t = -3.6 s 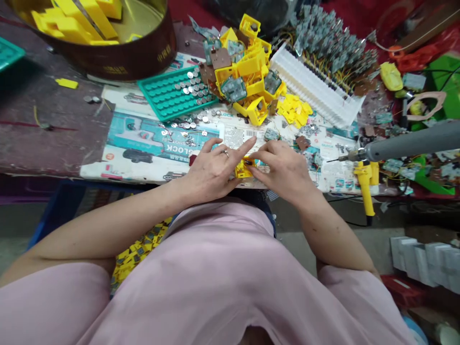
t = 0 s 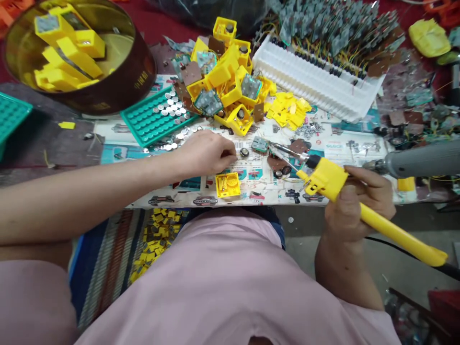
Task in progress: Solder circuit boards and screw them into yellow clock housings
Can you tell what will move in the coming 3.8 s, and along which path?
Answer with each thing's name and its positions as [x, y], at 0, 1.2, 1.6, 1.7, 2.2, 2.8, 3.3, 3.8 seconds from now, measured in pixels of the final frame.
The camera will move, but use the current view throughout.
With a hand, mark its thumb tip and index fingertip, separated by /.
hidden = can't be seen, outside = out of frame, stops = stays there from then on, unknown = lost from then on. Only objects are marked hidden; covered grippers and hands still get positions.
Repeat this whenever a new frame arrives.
yellow soldering gun: [330, 182] [279, 204] [277, 202] [282, 201] [276, 200] [271, 199] [295, 202] hidden
left hand: [234, 156]/[233, 159] [242, 164]/[239, 166] unknown
right hand: [342, 188]/[347, 168] [275, 215]/[275, 211] [269, 216]/[277, 218] [273, 215]/[283, 216] [272, 215]/[275, 215] [266, 212]/[276, 218] [292, 218]/[300, 207] unknown

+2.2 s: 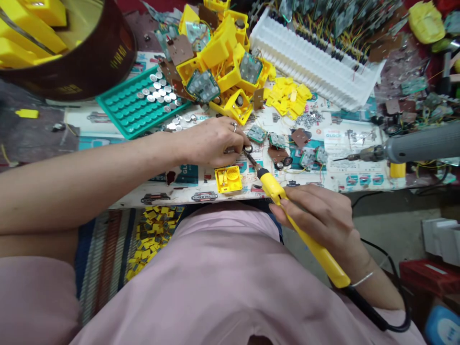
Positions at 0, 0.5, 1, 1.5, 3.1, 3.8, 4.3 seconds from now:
yellow soldering gun: [275, 192] [273, 193] [295, 196] hidden [301, 157] [356, 226] [311, 221]
left hand: [237, 154]/[236, 159] [238, 155]/[234, 158] [231, 157]/[230, 160] [251, 146]/[250, 140] [268, 172]/[257, 175] [266, 180]/[257, 186] [262, 182]/[259, 187]
right hand: [275, 208]/[280, 208] [270, 205]/[281, 210] [295, 209]/[307, 198] unknown

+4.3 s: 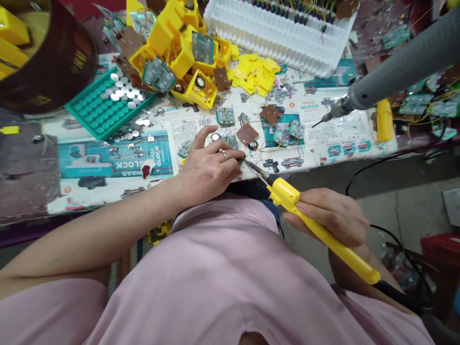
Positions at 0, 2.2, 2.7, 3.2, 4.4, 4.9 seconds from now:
yellow soldering gun: [287, 196] [327, 185] [340, 163] hidden [286, 119] [290, 141]
left hand: [235, 165]/[235, 171] [234, 155]/[232, 159] [234, 78]/[234, 69] [202, 136]/[198, 139] [208, 142]/[215, 141] [202, 140]/[199, 143]
right hand: [286, 213]/[293, 210] [307, 212]/[339, 192] [312, 194]/[383, 170] unknown

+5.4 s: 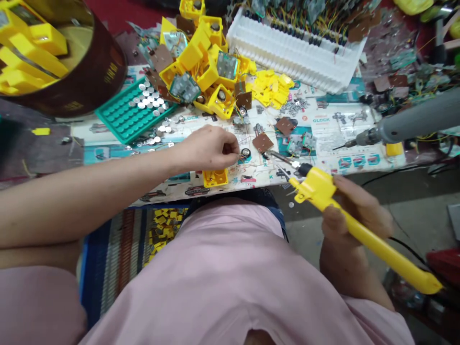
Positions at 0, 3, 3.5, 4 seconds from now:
yellow soldering gun: hidden [292, 191] [312, 173] [269, 121]
left hand: [232, 157]/[232, 159] [241, 159]/[239, 162] [237, 148]/[236, 150] [231, 149]/[233, 149]

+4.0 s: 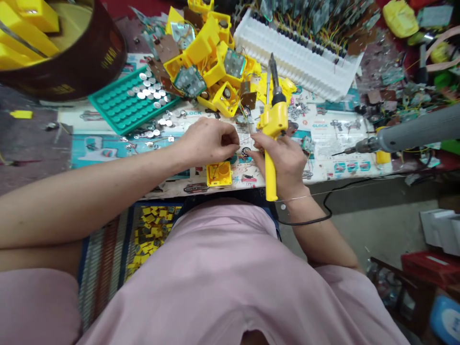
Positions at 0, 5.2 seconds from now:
yellow soldering gun: [273, 123] [377, 161]
left hand: [234, 147]/[235, 148] [225, 130]/[225, 130]
right hand: [250, 150]/[251, 135] [401, 193]/[367, 179]

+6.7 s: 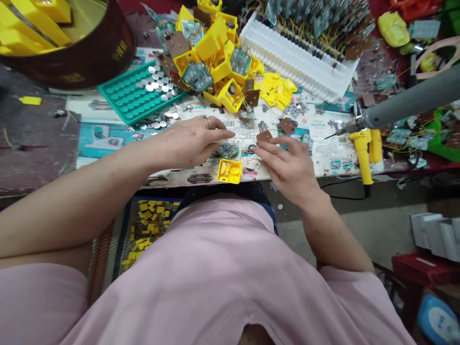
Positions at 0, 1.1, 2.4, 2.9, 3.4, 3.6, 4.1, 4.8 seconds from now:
small green circuit board: [226, 149] hidden hidden [235, 153] [232, 153] [234, 159] [222, 182] [218, 166]
round black buzzer: [252, 149] [241, 166] [242, 167] [234, 172] [228, 172] [230, 173] [232, 169] [232, 169]
left hand: [220, 146]/[235, 137] [231, 181]/[225, 160] [229, 180]/[225, 159] [225, 186]/[222, 153] [211, 173]/[226, 149] [218, 178]/[227, 149] [224, 176]/[232, 158] [220, 176]/[225, 170]
right hand: [263, 161]/[253, 156] [235, 167]/[239, 167] [249, 148]/[243, 145] [244, 157]/[230, 147] [246, 157]/[237, 153] [252, 162]/[240, 160] [246, 184]/[234, 187] [237, 167]/[231, 169]

